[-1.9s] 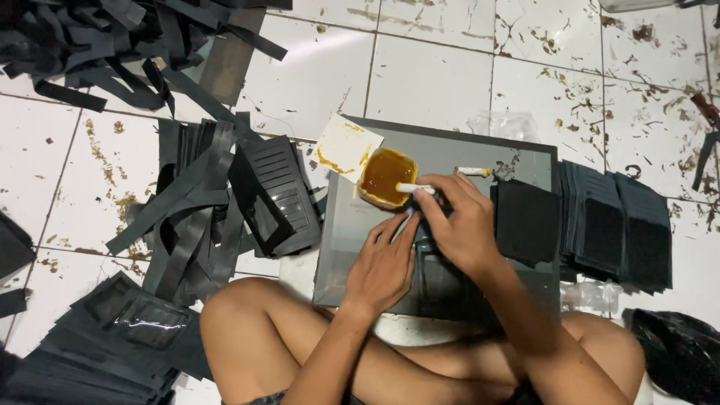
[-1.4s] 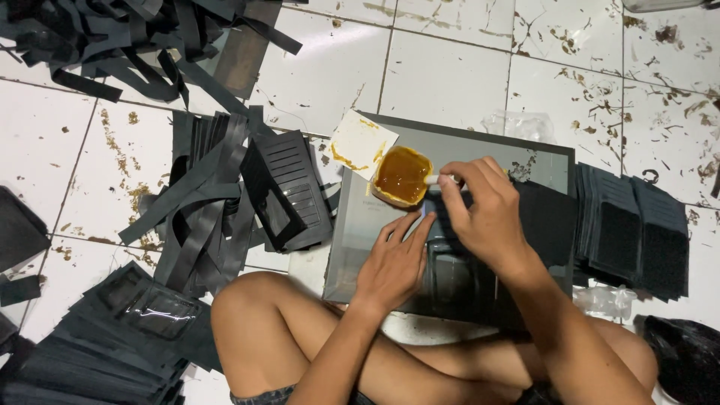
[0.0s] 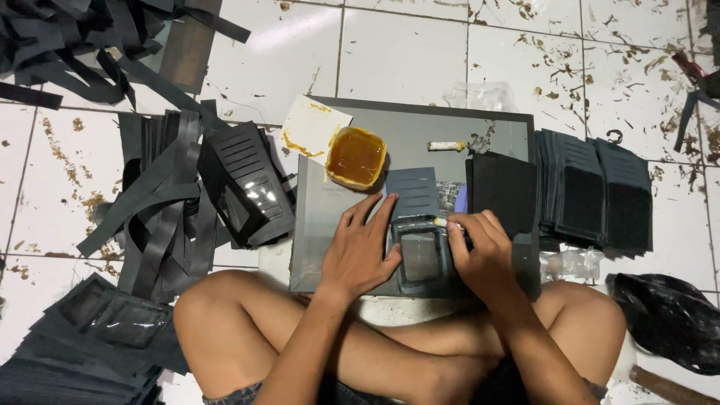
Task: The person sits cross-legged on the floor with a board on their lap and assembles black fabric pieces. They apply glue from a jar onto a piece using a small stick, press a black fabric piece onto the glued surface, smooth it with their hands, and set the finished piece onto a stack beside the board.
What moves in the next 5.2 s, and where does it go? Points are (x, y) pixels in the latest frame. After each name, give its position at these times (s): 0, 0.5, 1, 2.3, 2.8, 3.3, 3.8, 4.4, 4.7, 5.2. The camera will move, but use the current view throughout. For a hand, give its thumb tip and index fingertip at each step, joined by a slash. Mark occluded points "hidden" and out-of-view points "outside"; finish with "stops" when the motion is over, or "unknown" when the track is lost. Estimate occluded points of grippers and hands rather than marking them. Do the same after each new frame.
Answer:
small white glue stick: (448, 224) (447, 245) (451, 283) (432, 284) (422, 289) (414, 294) (413, 293) (478, 253) (463, 163) (455, 155)
right hand: (450, 224)/(447, 222) (450, 244)/(449, 244) (452, 285)/(452, 280) (436, 297)/(435, 288) (426, 302)/(424, 291) (423, 302)/(420, 295) (413, 309)/(413, 301) (477, 268)/(486, 263) (459, 178)/(464, 181) (444, 162)/(460, 148)

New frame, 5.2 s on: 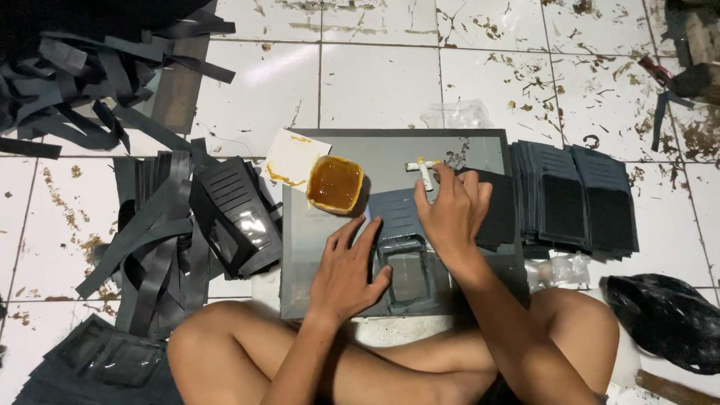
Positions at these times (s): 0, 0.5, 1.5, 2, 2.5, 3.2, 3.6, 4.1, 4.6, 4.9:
black rectangular fabric piece: hidden hidden (479, 336) (445, 340) (439, 340) (440, 325) (427, 343) (428, 325) (406, 288) (408, 280)
black rectangular fabric piece: hidden (481, 207) (477, 332) (444, 337) (440, 338) (478, 266) (486, 220) stops
left hand: (388, 273)/(377, 219) (384, 263)/(381, 215) (474, 359)/(474, 344) (456, 372)/(459, 376) (453, 365)/(453, 374) (429, 349)/(432, 350) (414, 362)/(416, 363) (397, 341)/(392, 323) (386, 293)/(384, 294) (385, 283)/(381, 286)
right hand: (422, 182)/(434, 168) (481, 227)/(495, 210) (480, 367)/(485, 334) (466, 383)/(452, 352) (448, 394)/(453, 338) (506, 286)/(503, 258) (511, 286)/(524, 265) (439, 320)/(436, 333) (423, 285)/(426, 276) (428, 266)/(432, 265)

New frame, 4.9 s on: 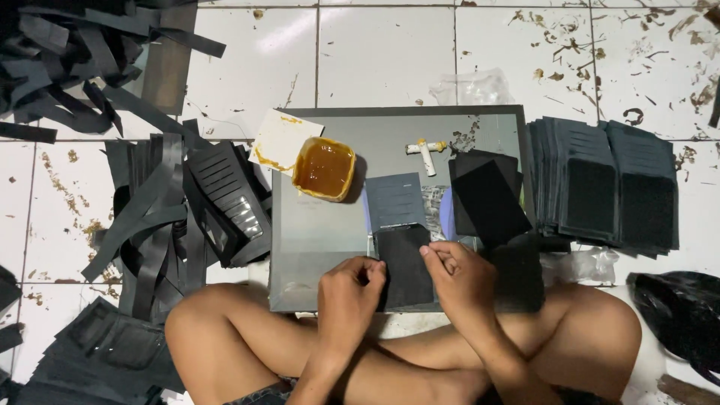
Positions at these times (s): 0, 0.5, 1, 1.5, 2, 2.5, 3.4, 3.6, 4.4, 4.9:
left hand: (378, 269)/(377, 272) (381, 266)/(374, 271) (380, 266)/(373, 272) (380, 268)/(372, 272) (381, 268)/(375, 241) (379, 267)/(380, 239) (367, 269)/(380, 236) (359, 264)/(379, 236) (355, 259)/(377, 235) (377, 261)/(381, 236)
right hand: (428, 252)/(433, 251) (425, 246)/(431, 256) (424, 247)/(432, 255) (424, 248)/(436, 254) (423, 249)/(430, 240) (427, 251)/(420, 235) (421, 263)/(413, 234) (427, 264)/(418, 236) (395, 335)/(381, 291) (392, 287)/(390, 247)

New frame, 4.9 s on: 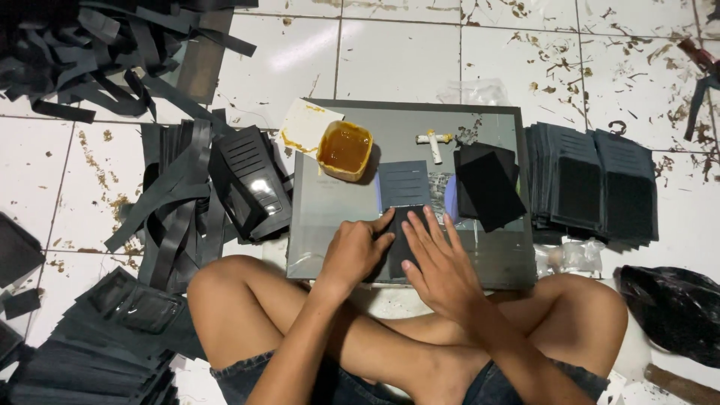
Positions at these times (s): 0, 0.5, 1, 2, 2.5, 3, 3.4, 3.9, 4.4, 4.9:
right hand: (402, 261)/(402, 223) (414, 246)/(418, 211) (403, 242)/(408, 222) (400, 239)/(403, 227) (402, 236)/(403, 228) (410, 232)/(413, 225) (406, 232)/(411, 223) (419, 231)/(425, 220) (428, 236)/(428, 228) (439, 252)/(435, 249)

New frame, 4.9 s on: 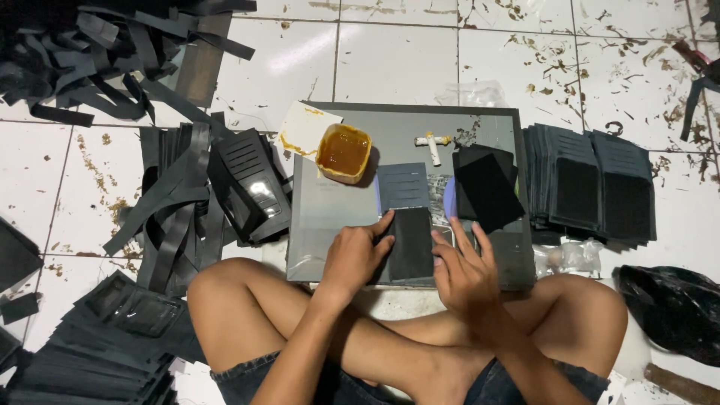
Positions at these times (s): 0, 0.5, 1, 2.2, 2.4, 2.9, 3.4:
right hand: (438, 257)/(434, 254) (399, 257)/(400, 219) (396, 269)/(410, 227) (440, 264)/(470, 232) (383, 283)/(397, 240) (401, 284)/(432, 242) (389, 280)/(411, 236)

